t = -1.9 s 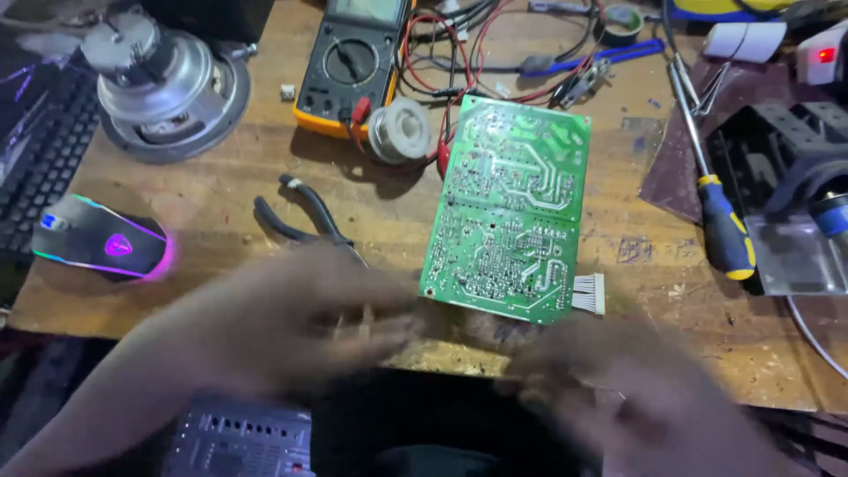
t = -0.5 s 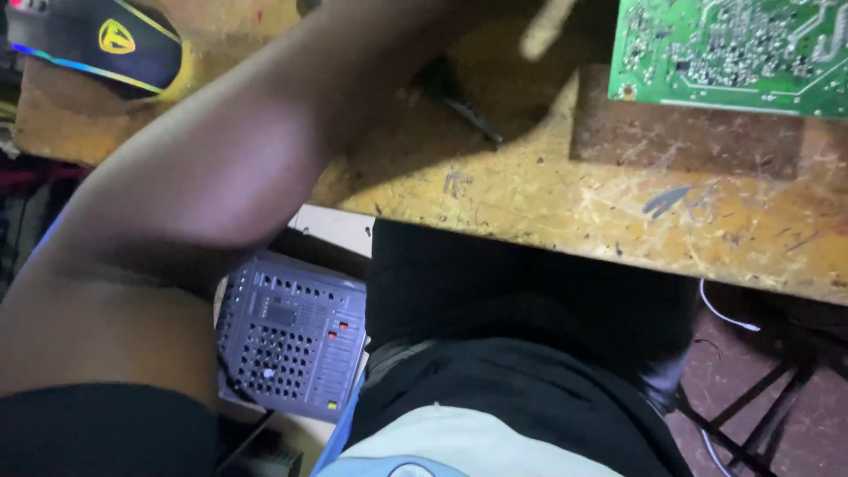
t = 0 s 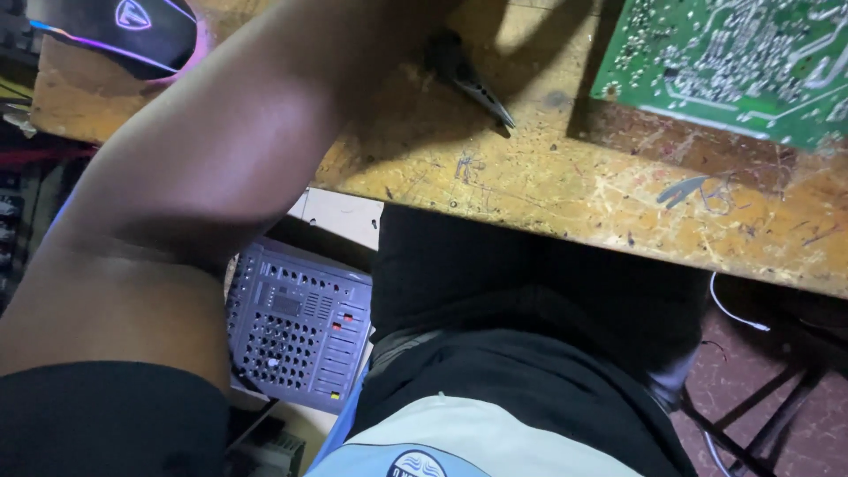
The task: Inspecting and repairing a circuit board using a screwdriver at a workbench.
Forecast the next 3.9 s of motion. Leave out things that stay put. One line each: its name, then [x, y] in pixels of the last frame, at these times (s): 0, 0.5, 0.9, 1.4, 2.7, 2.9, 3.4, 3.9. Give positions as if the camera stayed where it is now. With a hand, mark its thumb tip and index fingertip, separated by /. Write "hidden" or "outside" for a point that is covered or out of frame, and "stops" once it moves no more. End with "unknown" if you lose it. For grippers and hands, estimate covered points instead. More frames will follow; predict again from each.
green and yellow circuit board: [735, 60] outside outside outside outside outside outside outside
left hand: [477, 134]/[507, 83] outside outside outside unknown

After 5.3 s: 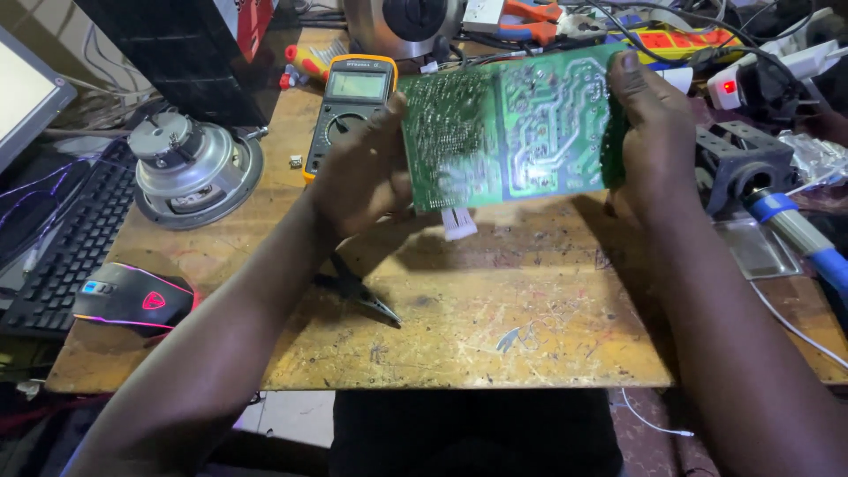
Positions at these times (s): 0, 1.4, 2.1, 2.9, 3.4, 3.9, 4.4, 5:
green and yellow circuit board: [511, 130] [521, 198] [509, 231] [513, 231] [510, 242] [508, 240] [496, 218] [492, 214]
blue and yellow screwdriver: hidden hidden [624, 190] [624, 190] [624, 190] [645, 191] [614, 229] [616, 226]
left hand: [408, 116]/[432, 117] [411, 218]/[467, 191] [424, 254]/[474, 225] [448, 178]/[469, 169] [475, 192]/[496, 191] [523, 199]/[549, 174] [487, 164]/[500, 135] [483, 169]/[508, 134]
right hand: [623, 57]/[590, 55] [604, 149]/[567, 172] [565, 258]/[566, 211] [591, 226]/[588, 203] [636, 219]/[628, 180] [625, 240]/[633, 189] [660, 245]/[649, 225] [677, 243]/[670, 235]

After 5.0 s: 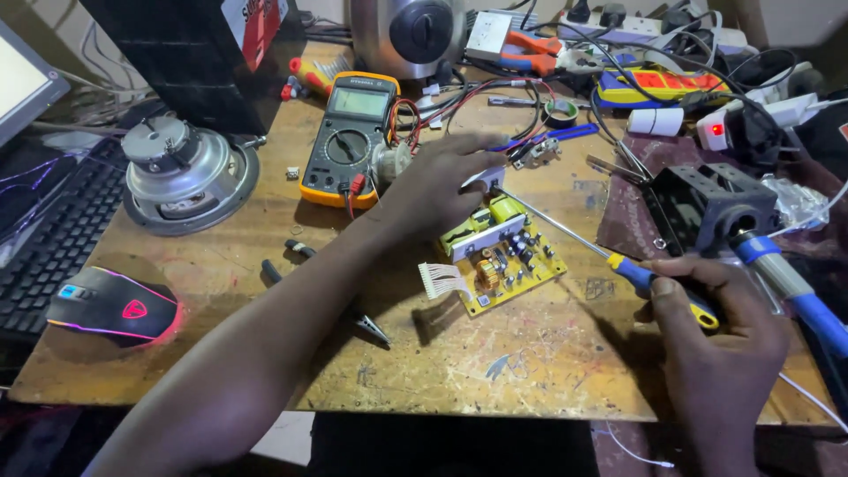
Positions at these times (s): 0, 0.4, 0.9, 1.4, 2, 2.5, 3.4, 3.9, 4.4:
blue and yellow screwdriver: [623, 266] [628, 264] [612, 275] [620, 281] [612, 272] [611, 280] [614, 273] [622, 275] [628, 267]
left hand: [481, 190]/[508, 159] [480, 185]/[507, 158] [478, 187]/[509, 183] [478, 189]/[510, 172] [483, 188]/[508, 153] [483, 183]/[513, 172] [485, 183]/[503, 184] [484, 185]/[505, 182] [479, 184]/[499, 185]
right hand: [669, 277]/[663, 269] [662, 282]/[655, 270] [626, 295]/[624, 274] [613, 295]/[609, 268] [612, 317]/[593, 255] [631, 292]/[636, 260] [645, 283]/[660, 253] [652, 275]/[650, 247] [635, 280]/[650, 255]

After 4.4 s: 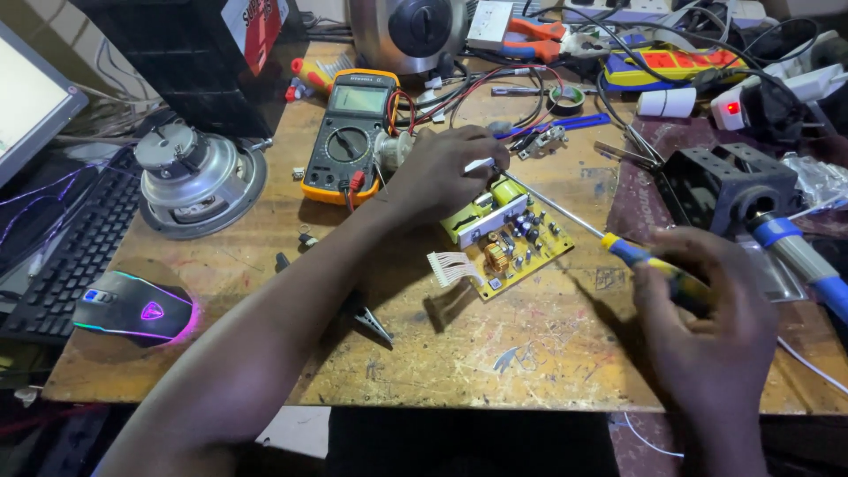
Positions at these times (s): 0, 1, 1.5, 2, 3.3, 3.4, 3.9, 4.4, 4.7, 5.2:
blue and yellow screwdriver: [615, 245] [615, 246] [670, 238] [687, 241] [593, 240] [593, 231] [600, 217] [588, 217] [576, 211] [570, 246]
left hand: [483, 175]/[502, 175] [489, 173]/[503, 174] [501, 157]/[521, 162] [521, 160]/[544, 153] [434, 199]/[473, 192] [432, 200]/[472, 196] [433, 201]/[468, 197] [441, 198]/[468, 199] [438, 199]/[467, 198] [424, 204]/[466, 204]
right hand: [642, 265]/[657, 239] [638, 272]/[655, 247] [690, 259]/[728, 251] [710, 261]/[744, 250] [635, 244]/[657, 222] [640, 230]/[662, 205] [652, 202]/[669, 176] [635, 212]/[650, 171] [615, 209]/[628, 163] [601, 247]/[598, 252]

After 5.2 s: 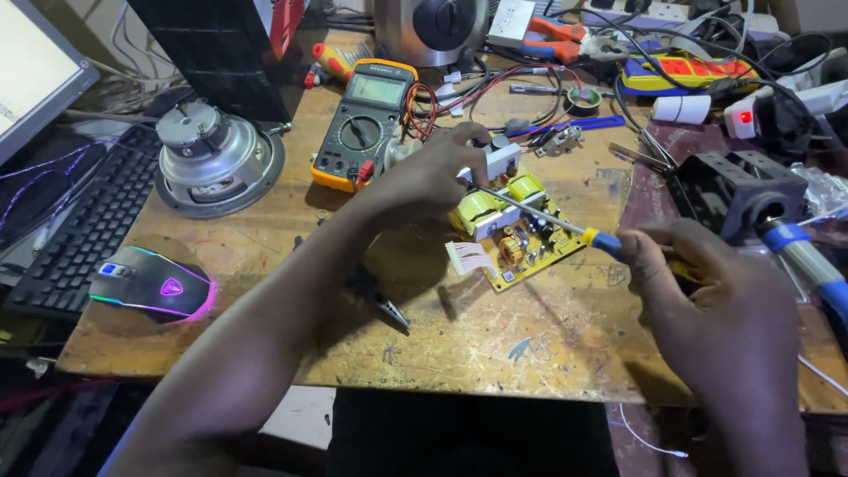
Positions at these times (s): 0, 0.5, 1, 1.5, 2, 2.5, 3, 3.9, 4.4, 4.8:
green and yellow circuit board: [506, 209] [504, 212] [505, 212] [504, 212] [505, 211] [501, 210] [500, 210] [504, 214] [551, 206] [567, 205]
blue and yellow screwdriver: [595, 238] [605, 224] [600, 209] [594, 241] [591, 231] [575, 235] [574, 250] [614, 231] [600, 236] [590, 240]
left hand: [444, 194]/[486, 196] [441, 185]/[487, 189] [452, 188]/[487, 190] [444, 194]/[495, 191] [453, 189]/[483, 197] [450, 191]/[488, 193] [453, 185]/[496, 181] [497, 162]/[527, 158] [544, 166]/[547, 112] [535, 166]/[530, 139]
right hand: [626, 240]/[622, 245] [641, 229]/[709, 215] [634, 204]/[704, 203] [627, 244]/[635, 264] [614, 256]/[622, 231] [614, 266]/[586, 236] [589, 282]/[580, 241] [627, 244]/[625, 221] [570, 289]/[569, 233] [572, 261]/[574, 206]

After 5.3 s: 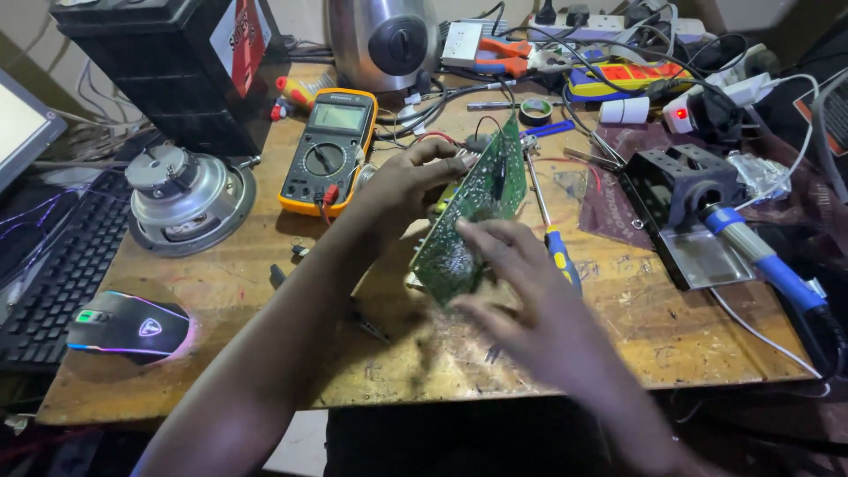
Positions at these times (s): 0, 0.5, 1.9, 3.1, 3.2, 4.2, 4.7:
green and yellow circuit board: [473, 212] [473, 215] [450, 217] [420, 205] stops
grey power cable: [824, 133] [824, 133] [824, 133] [841, 132] outside outside [830, 127]
left hand: [474, 161]/[461, 165] [474, 159]/[456, 169] [443, 195]/[457, 187] [419, 180]/[431, 170] [425, 179]/[431, 170] [421, 183]/[427, 171] [422, 183]/[424, 171]
right hand: [461, 292]/[466, 216] [523, 165]/[505, 105] [738, 268]/[749, 221] [832, 143]/[796, 137] outside/[820, 83] outside [805, 63]/[818, 61]

